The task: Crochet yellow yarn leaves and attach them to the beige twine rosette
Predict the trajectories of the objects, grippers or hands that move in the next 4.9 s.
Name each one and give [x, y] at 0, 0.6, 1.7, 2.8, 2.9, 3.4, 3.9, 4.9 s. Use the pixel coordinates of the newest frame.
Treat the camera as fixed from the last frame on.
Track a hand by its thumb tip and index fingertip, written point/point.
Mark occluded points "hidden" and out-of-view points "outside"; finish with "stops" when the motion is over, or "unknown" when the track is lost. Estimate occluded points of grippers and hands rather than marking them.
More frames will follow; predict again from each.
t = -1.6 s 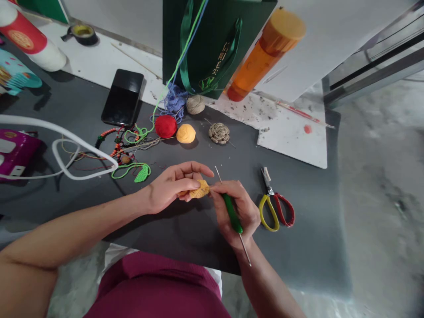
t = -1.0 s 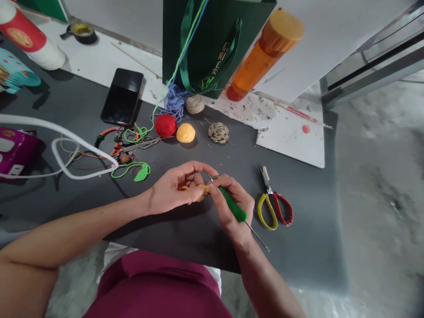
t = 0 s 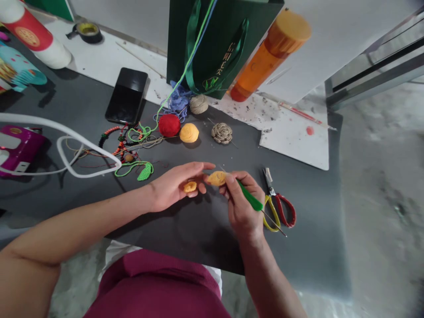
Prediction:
green-handled crochet hook: [251, 198] [231, 201] [242, 196] [270, 179] [270, 179] [246, 172] [241, 161] [243, 141]
beige twine rosette: [222, 133] [222, 133] [222, 133] [230, 133] [232, 127] [221, 139] [214, 148] [209, 147]
yellow crocheted leaf: [190, 186] [195, 178] [212, 178] [236, 158] stops
yellow crocheted leaf: [217, 178] [207, 188] [216, 188] [248, 169] [247, 168] [215, 166] stops
left hand: [211, 168]/[214, 169] [201, 179]/[209, 158] [210, 181]/[211, 167] [218, 138]/[230, 128] [220, 134]/[230, 126] [218, 131]/[223, 141] [218, 146]/[213, 150] [214, 150]/[210, 151]
right hand: [224, 174]/[223, 182] [205, 183]/[212, 185] [218, 174]/[217, 181] [248, 159]/[243, 164] [246, 159]/[241, 164] [226, 158]/[223, 160] [241, 160]/[229, 146] [224, 153]/[218, 147]

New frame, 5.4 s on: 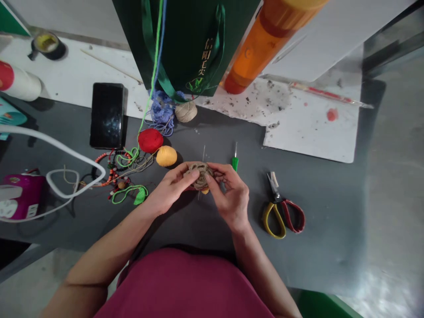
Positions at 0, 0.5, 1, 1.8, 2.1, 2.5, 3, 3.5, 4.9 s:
beige twine rosette: [200, 175] [197, 174] [198, 173] [198, 178] [200, 179] [203, 180] [205, 182] [207, 182] [200, 179]
left hand: [203, 171]/[204, 170] [202, 168]/[197, 173] [198, 166]/[199, 169] [201, 169]/[197, 171] [204, 171]/[201, 174] [207, 181]/[202, 175] [209, 188]/[205, 170] [207, 176]/[204, 173] [206, 183]/[198, 171]
right hand: [207, 175]/[205, 167] [205, 177]/[209, 165] [201, 183]/[207, 166] [201, 183]/[204, 175] [204, 179]/[208, 177] [205, 176]/[210, 174] [211, 171]/[214, 175] [212, 172]/[212, 174] [211, 174]/[206, 171]

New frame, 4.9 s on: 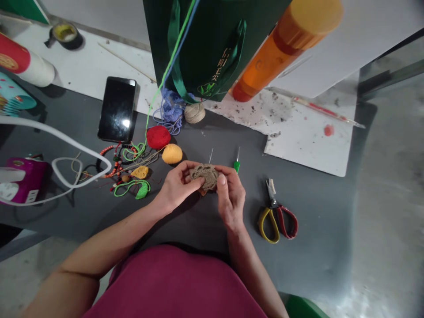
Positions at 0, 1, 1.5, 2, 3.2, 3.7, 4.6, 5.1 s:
beige twine rosette: [205, 178] [208, 170] [209, 177] [207, 181] [192, 185] [196, 186] [208, 174] [207, 168]
left hand: [210, 182]/[202, 170] [208, 174]/[209, 157] [211, 179]/[210, 169] [212, 183]/[210, 172] [200, 178]/[200, 174] [206, 178]/[203, 180] [205, 174]/[207, 166] [201, 169]/[210, 167]
right hand: [215, 175]/[210, 171] [220, 182]/[214, 177] [214, 175]/[217, 167] [213, 174]/[213, 173] [209, 193]/[210, 188] [208, 190]/[203, 189] [207, 204]/[198, 206] [144, 172]/[139, 173]

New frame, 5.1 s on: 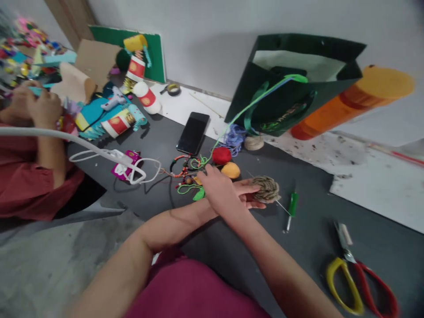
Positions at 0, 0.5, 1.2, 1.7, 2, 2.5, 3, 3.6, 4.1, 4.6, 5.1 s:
beige twine rosette: [264, 189] [264, 198] [242, 176] [243, 178] [245, 180] [245, 180] [231, 179] [248, 184] [247, 177] [255, 182] [260, 186]
yellow crocheted leaf: [199, 179] [217, 173] [255, 158] [250, 164] [260, 163] [264, 166] [259, 175] [258, 172] [254, 163] [264, 166] [257, 169]
left hand: [258, 189]/[268, 188] [268, 182]/[267, 182] [249, 169]/[250, 152] [247, 175]/[243, 164] [254, 181]/[251, 168] [248, 176]/[242, 167] [241, 166]/[233, 167] [248, 179]/[254, 159] [249, 172]/[247, 163] [254, 176]/[252, 164] [258, 187]/[261, 164]

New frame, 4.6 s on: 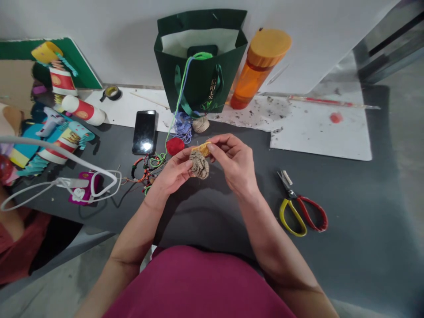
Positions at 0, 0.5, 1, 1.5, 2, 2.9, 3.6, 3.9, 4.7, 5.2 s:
beige twine rosette: [199, 165] [202, 169] [199, 166] [201, 170] [186, 148] [161, 143] [201, 160] [202, 158] [205, 159] [200, 155]
yellow crocheted leaf: [202, 149] [196, 154] [197, 152] [196, 154] [176, 140] [169, 141] [185, 156] [184, 155] [186, 154] [186, 150]
yellow crocheted leaf: [188, 197] [188, 197] [188, 197] [188, 197] [188, 197] [193, 175] [214, 181] [215, 178] [224, 171] [221, 167]
left hand: [193, 161]/[195, 149] [197, 170]/[201, 147] [194, 163]/[197, 151] [196, 165]/[195, 157] [183, 147]/[180, 141] [161, 143]/[165, 131] [198, 155]/[200, 156] [200, 152]/[197, 153] [203, 155]/[199, 151] [197, 153]/[190, 150]
right hand: [206, 144]/[207, 144] [202, 153]/[197, 153] [201, 150]/[200, 144] [201, 149]/[201, 143] [192, 161]/[199, 159] [195, 173]/[194, 175] [213, 179]/[219, 181] [214, 178]/[218, 177] [224, 168]/[231, 172] [225, 167]/[227, 168]

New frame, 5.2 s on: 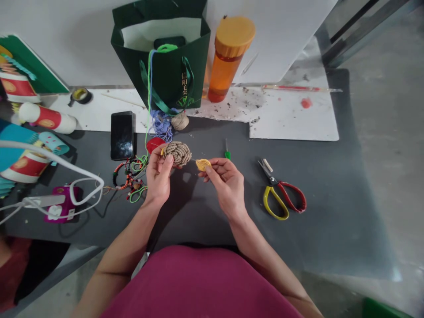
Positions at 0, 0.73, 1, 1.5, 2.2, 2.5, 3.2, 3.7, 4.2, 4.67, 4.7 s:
yellow crocheted leaf: [203, 164] [207, 165] [211, 162] [206, 165] [208, 165] [207, 165] [209, 166] stops

